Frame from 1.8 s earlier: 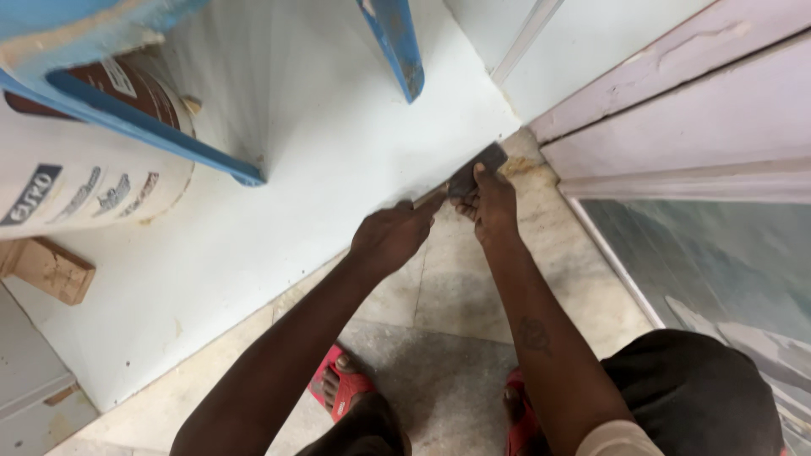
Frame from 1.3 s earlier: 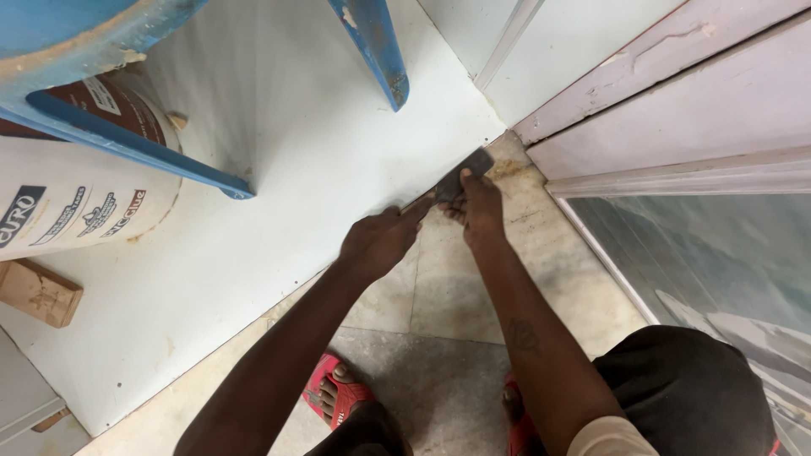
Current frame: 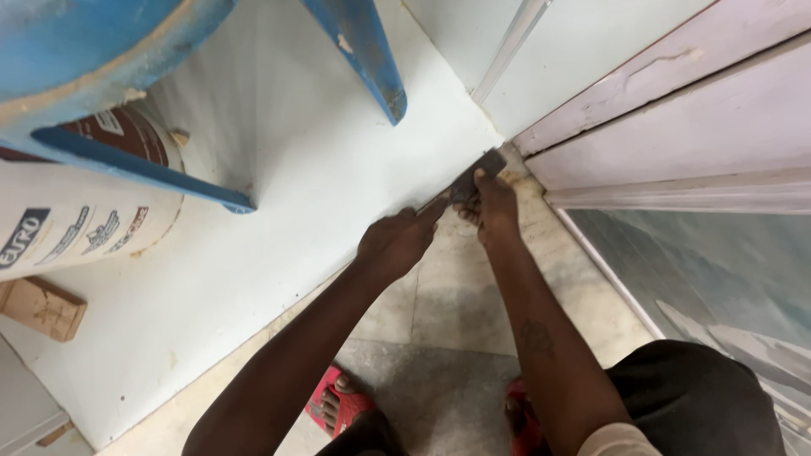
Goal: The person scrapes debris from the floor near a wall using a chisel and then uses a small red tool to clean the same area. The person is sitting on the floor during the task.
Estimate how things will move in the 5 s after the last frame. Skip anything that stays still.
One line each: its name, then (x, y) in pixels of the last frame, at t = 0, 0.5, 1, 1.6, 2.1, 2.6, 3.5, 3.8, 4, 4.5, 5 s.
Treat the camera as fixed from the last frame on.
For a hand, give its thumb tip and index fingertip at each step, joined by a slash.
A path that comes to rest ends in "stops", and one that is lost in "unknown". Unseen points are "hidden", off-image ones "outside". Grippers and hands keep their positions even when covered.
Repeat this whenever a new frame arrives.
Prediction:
wide chisel with wooden handle: (449, 194) (416, 264) (442, 255) (482, 225) (463, 232) (433, 244) (401, 248) (377, 261) (373, 263) (360, 275) (348, 280)
left hand: (432, 229)/(446, 196) (412, 303)/(397, 282) (425, 331)/(407, 324) (431, 214)/(446, 211) (403, 234)/(420, 228) (382, 245)/(397, 243) (348, 266)/(363, 261) (325, 287)/(343, 278) (325, 287)/(344, 279) (312, 301)/(331, 295) (299, 312)/(320, 305)
right hand: (480, 169)/(468, 180) (433, 225)/(428, 237) (403, 237)/(418, 238) (444, 218)/(466, 221) (421, 231)/(443, 226) (397, 242)/(412, 231) (360, 260)/(376, 249) (338, 276)/(359, 265) (332, 278)/(353, 267) (320, 292)/(344, 281) (309, 302)/(333, 291)

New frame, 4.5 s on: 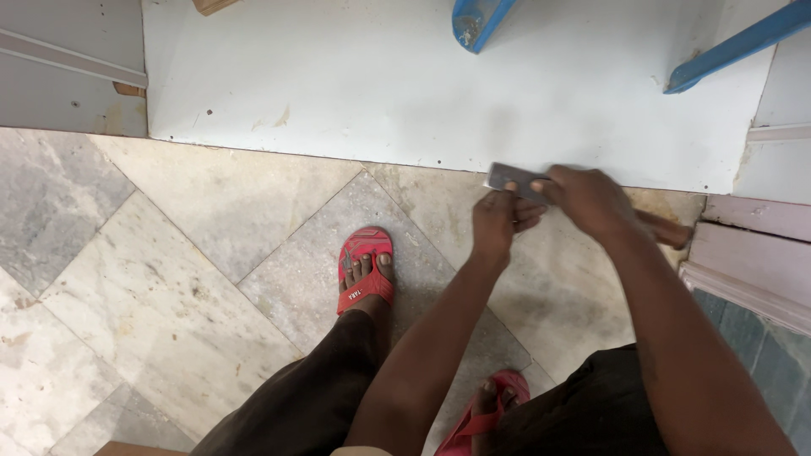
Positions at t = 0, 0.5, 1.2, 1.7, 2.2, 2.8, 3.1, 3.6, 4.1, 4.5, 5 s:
wide chisel with wooden handle: (583, 204) (571, 198) (542, 195) (522, 193) (511, 193) (502, 198) (491, 197) (500, 198) (517, 190) (510, 193) (497, 189)
left hand: (512, 183)/(526, 193) (494, 181)/(511, 193) (469, 189)/(487, 199) (449, 188)/(465, 198) (439, 185)/(458, 196) (432, 187)/(450, 199) (421, 180)/(440, 193) (428, 182)/(448, 195) (439, 179)/(456, 192) (433, 178)/(450, 191) (419, 173)/(437, 184)
right hand: (536, 184)/(555, 194) (519, 183)/(538, 193) (489, 185)/(512, 198) (467, 185)/(493, 197) (460, 184)/(486, 194) (452, 184)/(478, 195) (446, 182)/(471, 193) (450, 179)/(472, 192) (461, 174)/(481, 184) (455, 175)/(475, 186) (445, 170)/(465, 183)

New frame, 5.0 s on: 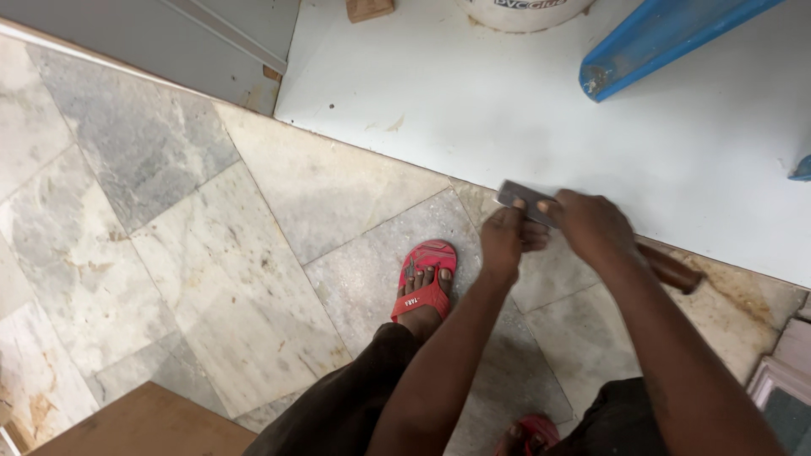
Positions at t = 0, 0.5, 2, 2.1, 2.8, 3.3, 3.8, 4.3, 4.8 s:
wide chisel with wooden handle: (590, 233) (562, 227) (448, 147) (429, 140) (350, 328) (292, 340) (342, 322) (375, 298) (352, 289)
left hand: (514, 202)/(528, 216) (497, 196)/(508, 211) (386, 105)/(407, 107) (360, 104)/(382, 103) (276, 290)/(302, 275) (205, 298)/(226, 280) (275, 277)/(285, 278) (307, 256)/(321, 260) (277, 254)/(294, 247)
right hand: (544, 205)/(558, 221) (521, 201)/(537, 215) (607, 212)/(617, 179) (616, 212)/(628, 179) (574, 201)/(582, 200) (334, 336)/(349, 322) (350, 317)/(363, 308) (378, 294)/(388, 286) (363, 281)/(365, 270)

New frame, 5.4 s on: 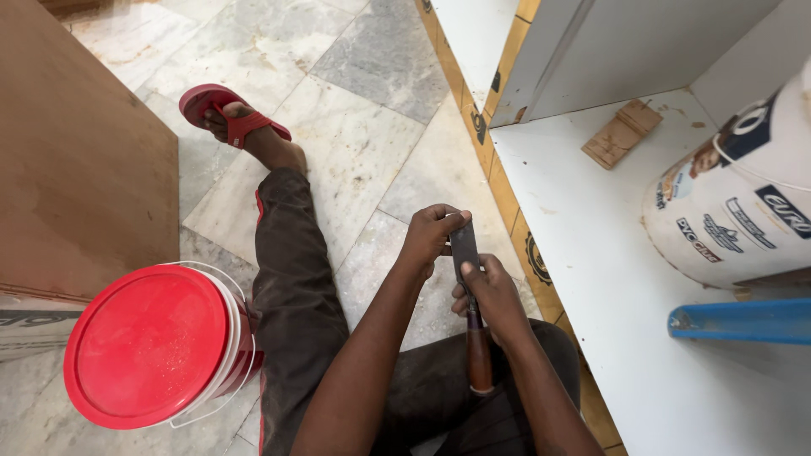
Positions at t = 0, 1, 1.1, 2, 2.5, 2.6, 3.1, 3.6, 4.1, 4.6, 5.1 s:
wide chisel with wooden handle: (471, 294) (447, 260) (453, 268) (611, 277) (573, 232) stops
small red and black hand plane: hidden hidden hidden hidden hidden hidden outside outside outside (453, 439) (543, 265)
left hand: (466, 211)/(463, 220) (427, 183)/(435, 199) (436, 189)/(440, 203) (558, 255)/(553, 257) (444, 216)/(485, 201) (375, 246)/(431, 228) outside outside outside (446, 411)/(470, 398) (502, 229)/(478, 182)
right hand: (464, 265)/(461, 268) (443, 223)/(439, 232) (446, 228)/(443, 234) (599, 259)/(612, 259) (502, 283)/(477, 252) (424, 318)/(396, 262) outside outside outside (483, 397)/(500, 344) (542, 280)/(563, 246)

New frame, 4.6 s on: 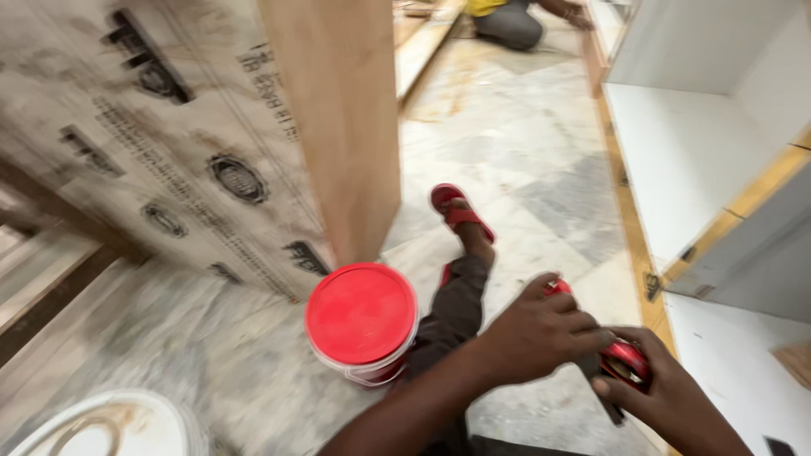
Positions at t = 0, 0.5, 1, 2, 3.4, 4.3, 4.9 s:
small red and black hand plane: (599, 352) (685, 286) (667, 312) (632, 231) (627, 225) (627, 262) (612, 199)
left hand: (581, 346)/(612, 339) (641, 254)/(632, 208) (644, 316)/(631, 314) (623, 242)/(611, 242) (620, 236)/(602, 232) (626, 282)/(602, 265) (604, 213)/(592, 204)
right hand: (593, 377)/(616, 345) (668, 312)/(695, 293) (650, 337)/(669, 323) (625, 257)/(640, 232) (621, 243)/(634, 223) (618, 291)/(634, 264) (600, 220)/(614, 203)

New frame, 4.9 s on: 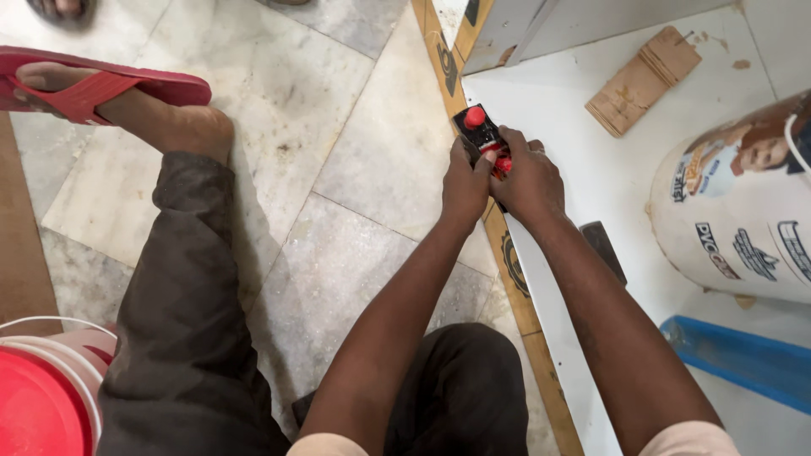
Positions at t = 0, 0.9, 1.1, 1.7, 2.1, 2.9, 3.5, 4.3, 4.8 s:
small red and black hand plane: (489, 148) (493, 141) (514, 185) (580, 340) (550, 261) (557, 313) (558, 291) (560, 325) (498, 188)
left hand: (491, 147)/(473, 126) (498, 146)/(481, 132) (521, 193)/(495, 170) (587, 350)/(565, 329) (554, 261)/(531, 251) (561, 330)/(547, 304) (559, 294)/(532, 273) (555, 329)/(541, 311) (495, 189)/(482, 181)
right hand: (487, 164)/(505, 122) (492, 164)/(511, 120) (513, 218)/(533, 165) (582, 372)/(598, 321) (556, 292)/(569, 250) (563, 349)/(574, 297) (556, 326)/(574, 277) (559, 363)/(575, 304) (496, 220)/(512, 166)

